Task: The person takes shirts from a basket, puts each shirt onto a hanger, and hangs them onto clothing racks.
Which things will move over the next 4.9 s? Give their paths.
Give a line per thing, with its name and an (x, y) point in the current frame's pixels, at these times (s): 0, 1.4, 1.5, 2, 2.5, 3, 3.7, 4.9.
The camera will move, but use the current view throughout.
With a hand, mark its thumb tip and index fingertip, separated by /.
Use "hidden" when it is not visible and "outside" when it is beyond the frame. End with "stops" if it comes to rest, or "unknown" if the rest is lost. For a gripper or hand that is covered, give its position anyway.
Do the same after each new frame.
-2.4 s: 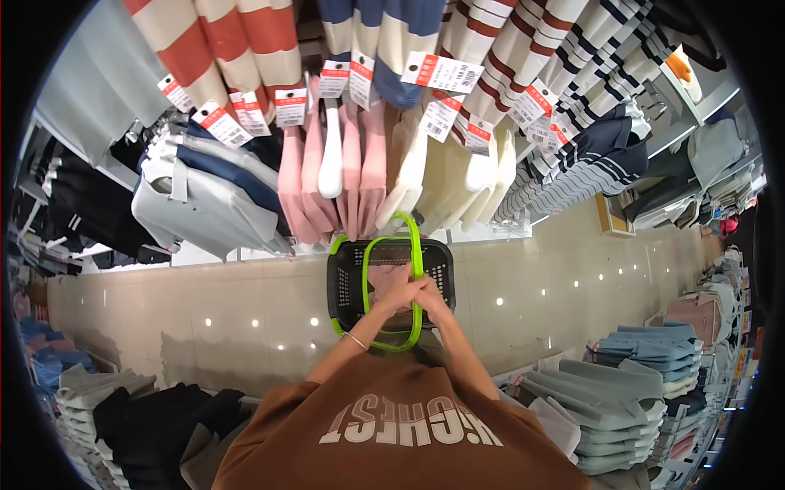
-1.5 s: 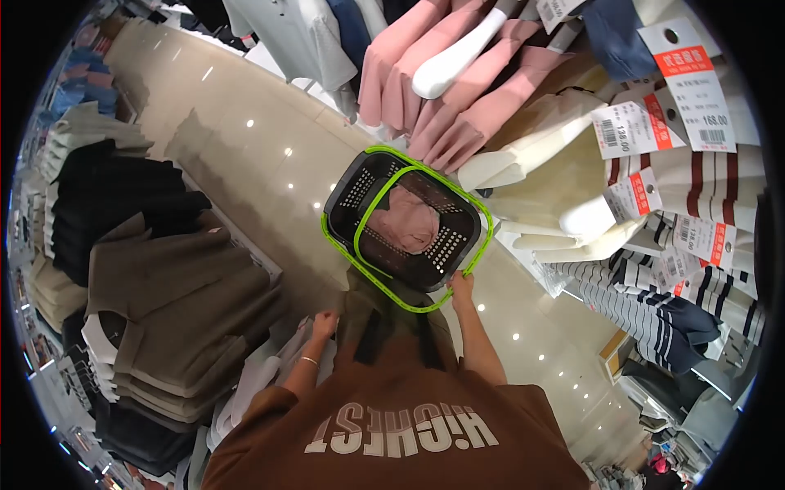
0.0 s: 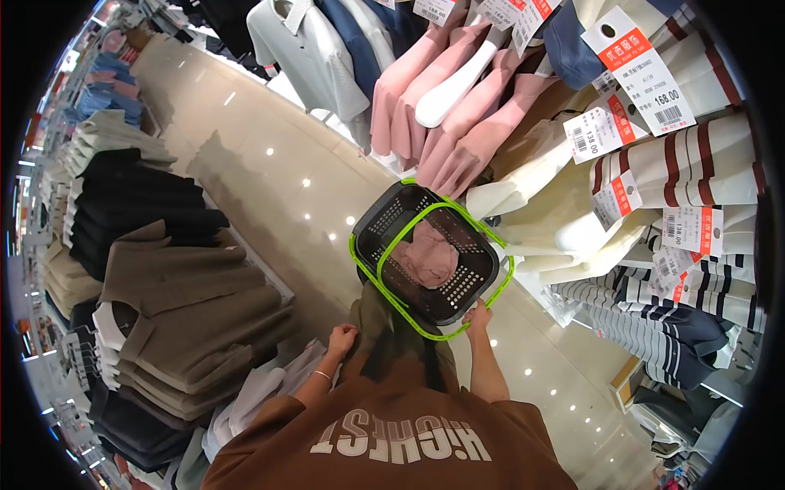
black shopping basket with green handles: (428, 255) (396, 235) (393, 234) (423, 260) (446, 280) (376, 224) (339, 188) (375, 207)
left hand: (355, 330)/(354, 328) (340, 253)/(348, 255) (352, 247)/(363, 260) (388, 264)/(376, 297) (359, 229)/(355, 263) (268, 162)/(268, 197) (297, 199)/(293, 227) (315, 290)/(308, 283)
right hand: (478, 297)/(477, 305) (410, 244)/(407, 257) (399, 233)/(393, 248) (409, 225)/(408, 242) (377, 196)/(380, 206) (292, 139)/(294, 145) (309, 166)/(308, 170) (402, 257)/(409, 258)

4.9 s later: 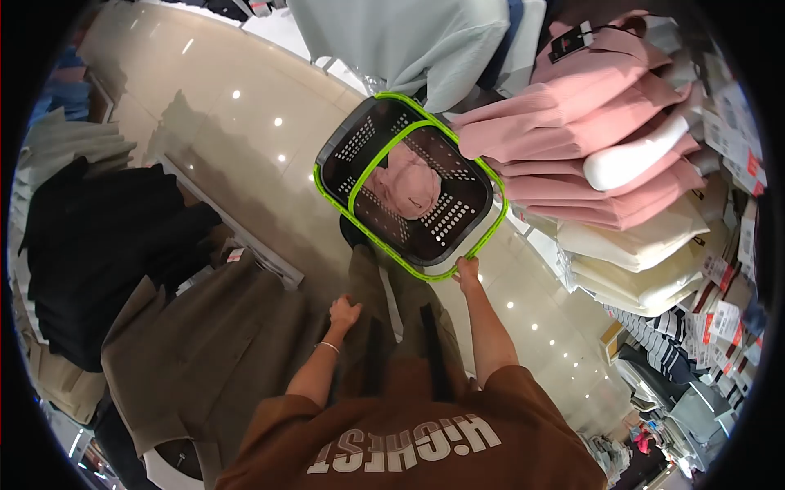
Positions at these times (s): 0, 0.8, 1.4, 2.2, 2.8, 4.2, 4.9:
black shopping basket with green handles: (407, 184) (435, 208) stops
pink polo shirt: (407, 184) (407, 184) (402, 182) (400, 190) (436, 214) (506, 340) (523, 327)
left hand: (361, 305)/(347, 294) (364, 278)/(350, 266) (364, 271)/(357, 264) (366, 287)/(359, 280) (335, 280)/(334, 277) (544, 412)/(566, 391) (540, 398)/(568, 373)
right hand: (458, 259)/(463, 257) (416, 219)/(420, 209) (419, 204)/(423, 196) (403, 222)/(409, 224) (469, 241)/(467, 227) (559, 372)/(577, 356) (605, 356)/(601, 353)

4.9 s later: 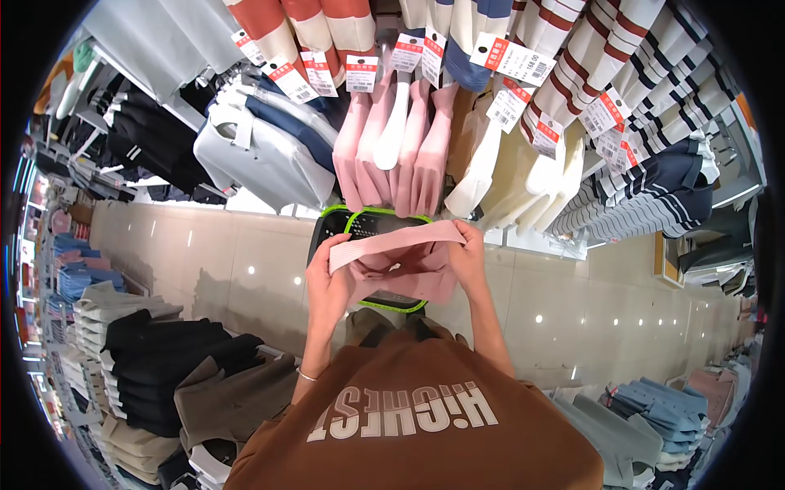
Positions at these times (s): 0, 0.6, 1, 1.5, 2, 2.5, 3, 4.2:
pink polo shirt: (399, 263) (377, 276) (325, 252) (255, 252) (256, 260) (261, 252) (255, 217) (242, 244)
white plastic hanger: (392, 126) (392, 126) (392, 126) (393, 129) (402, 129) (425, 132) (433, 272) (355, 272)
left hand: (341, 256)/(347, 238) (326, 258)/(336, 253) (258, 247)/(268, 236) (234, 243)/(249, 240) (240, 243)/(241, 243) (245, 232)/(253, 238) (240, 186)/(240, 189) (284, 263)/(302, 247)
right hand: (444, 232)/(438, 233) (405, 252)/(406, 251) (413, 255)/(412, 243) (379, 130)/(402, 123) (386, 118)/(406, 119) (399, 181)/(414, 180) (411, 284)/(417, 285) (318, 286)/(326, 262)

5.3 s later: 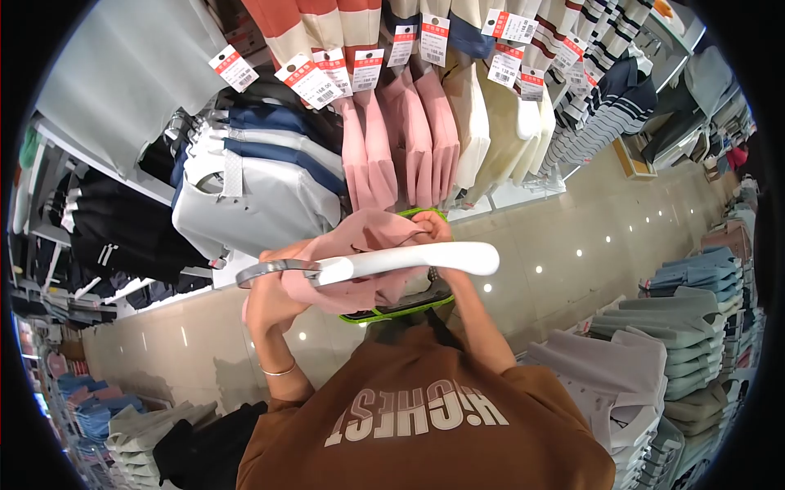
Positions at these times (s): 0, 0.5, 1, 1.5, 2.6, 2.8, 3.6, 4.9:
pink polo shirt: (362, 260) (355, 273) (366, 239) (378, 235) (365, 272) (367, 267) (383, 240) (377, 244)
white plastic hanger: (343, 267) (294, 260) (330, 229) (342, 234) (364, 253) (376, 242) (438, 174) (396, 159)
left hand: (321, 288)/(316, 253) (281, 285)/(267, 273) (328, 255)/(322, 240) (337, 265)/(327, 244) (351, 276)/(343, 251) (356, 265)/(347, 237) (284, 239)/(272, 233) (334, 239)/(330, 234)
right hand: (413, 231)/(414, 221) (441, 202)/(443, 195) (365, 266)/(368, 253) (399, 244)/(400, 232) (386, 277)/(389, 241) (386, 271)/(391, 223) (454, 208)/(457, 180) (421, 191)/(423, 159)

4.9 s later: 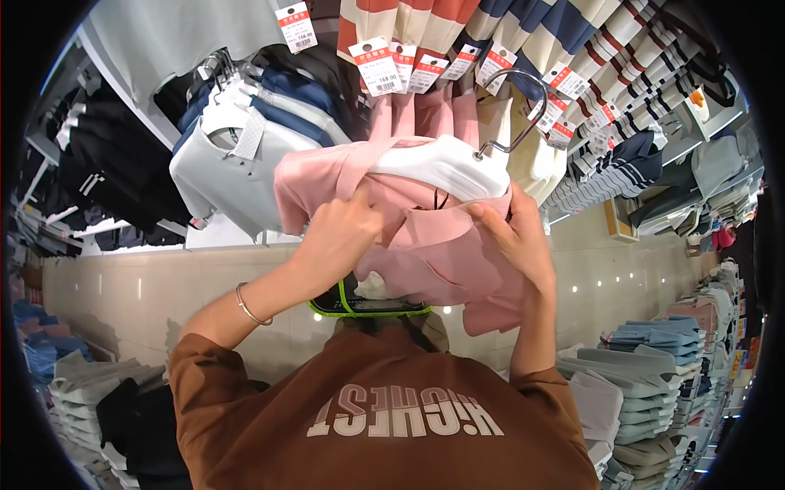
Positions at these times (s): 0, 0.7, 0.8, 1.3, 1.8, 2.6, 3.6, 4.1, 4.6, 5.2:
pink polo shirt: (411, 243) (414, 239) (415, 241) (414, 239) (419, 237) (419, 259) (423, 254) (423, 255) (426, 250) (432, 252)
white plastic hanger: (454, 169) (441, 181) (445, 181) (451, 179) (456, 178) (438, 214) (450, 209) (446, 208) (451, 203) (456, 203)
left hand: (363, 228)/(362, 221) (401, 224)/(407, 214) (401, 230)/(408, 218) (405, 255)/(412, 235) (404, 245)/(410, 236) (425, 261)/(424, 268) (427, 259)/(435, 260) (430, 263)/(442, 261) (427, 257)/(438, 259) (429, 251)/(431, 208)
right hand: (471, 205)/(476, 176) (463, 219)/(467, 190) (465, 218)/(467, 189) (470, 215)/(471, 189) (474, 214)/(475, 191) (447, 258)/(457, 211) (442, 265)/(456, 208) (442, 266)/(455, 206) (443, 266)/(462, 198) (449, 259)/(464, 201)

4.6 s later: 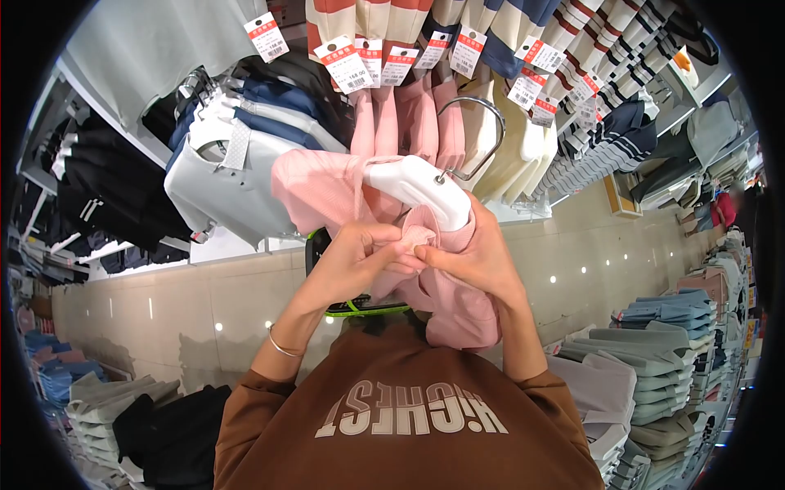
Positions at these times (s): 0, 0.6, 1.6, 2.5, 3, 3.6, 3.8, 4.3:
pink polo shirt: (405, 239) (411, 240) (409, 241) (411, 209) (428, 205) (461, 209) (478, 201) (485, 199)
white plastic hanger: (426, 189) (430, 188) (441, 189) (526, 176) (574, 181) (578, 164) (583, 158) (582, 169)
left hand: (407, 245)/(420, 246) (408, 239)/(407, 196) (389, 229)/(389, 209) (415, 241)/(399, 211) (422, 245)/(416, 239) (411, 271)/(425, 264) (429, 265)/(437, 259) (445, 261)/(443, 252)
right hand: (422, 252)/(438, 183) (428, 245)/(440, 186) (442, 235)/(449, 189) (524, 229)/(525, 195) (569, 230)/(582, 190) (580, 195)/(584, 180) (584, 187)/(583, 178) (587, 194)/(578, 182)

